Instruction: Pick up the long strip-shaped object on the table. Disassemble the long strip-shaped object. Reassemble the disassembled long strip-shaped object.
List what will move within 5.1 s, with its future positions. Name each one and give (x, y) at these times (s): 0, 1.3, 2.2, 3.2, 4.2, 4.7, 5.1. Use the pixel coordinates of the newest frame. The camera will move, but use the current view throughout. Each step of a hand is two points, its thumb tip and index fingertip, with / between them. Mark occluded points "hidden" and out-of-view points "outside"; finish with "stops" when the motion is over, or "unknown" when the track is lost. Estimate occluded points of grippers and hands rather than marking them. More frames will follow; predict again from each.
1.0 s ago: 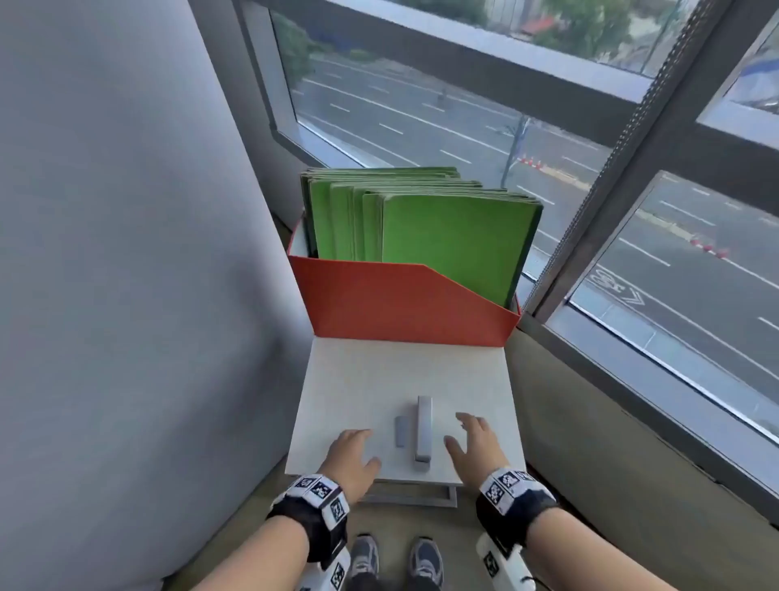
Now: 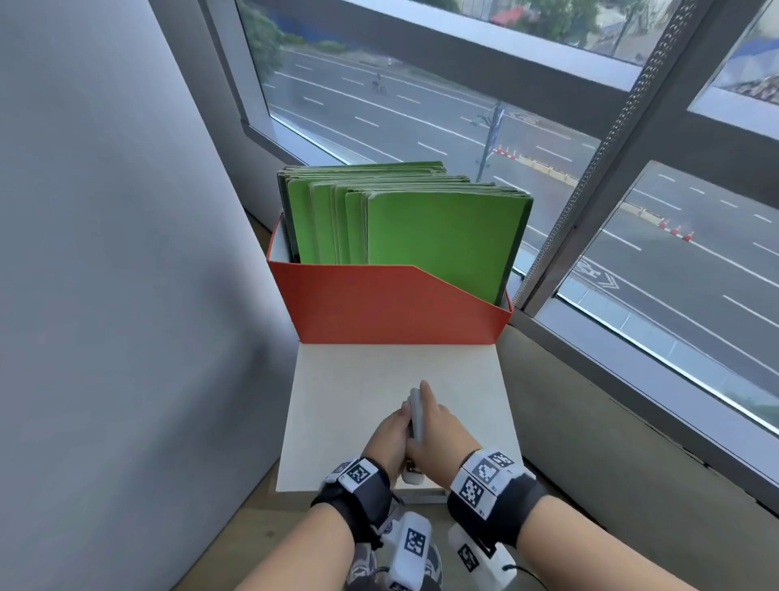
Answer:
light grey stapler: (415, 420) (395, 407) (342, 419) (407, 404) (400, 400) (402, 408) (397, 419)
left hand: (406, 401)/(433, 418) (379, 401)/(409, 426) (334, 406)/(352, 412) (406, 394)/(417, 400) (400, 391)/(406, 396) (399, 399)/(411, 409) (388, 410)/(400, 424)
right hand: (407, 425)/(421, 378) (389, 341)/(404, 353) (391, 449)/(392, 420) (418, 411)/(418, 399) (406, 435)/(402, 428) (422, 366)/(421, 360) (404, 340)/(401, 346)

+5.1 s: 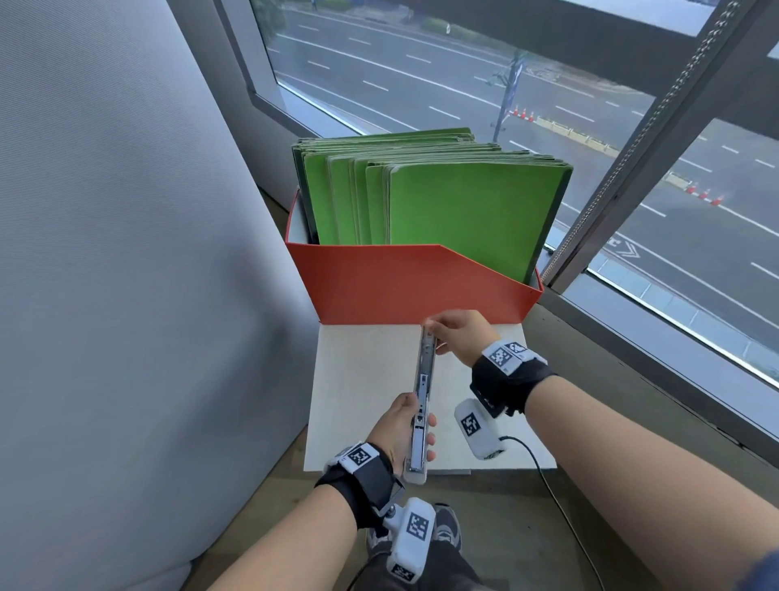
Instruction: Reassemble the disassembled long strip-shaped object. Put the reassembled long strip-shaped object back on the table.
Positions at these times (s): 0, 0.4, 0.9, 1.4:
light grey stapler: (422, 402) (415, 424) (424, 405) (423, 406)
left hand: (412, 393)/(426, 407) (411, 360)/(438, 382) (427, 375)/(429, 373) (427, 376)/(430, 374)
right hand: (429, 322)/(425, 328) (413, 413)/(411, 400) (429, 418)/(426, 421) (426, 419)/(423, 425)

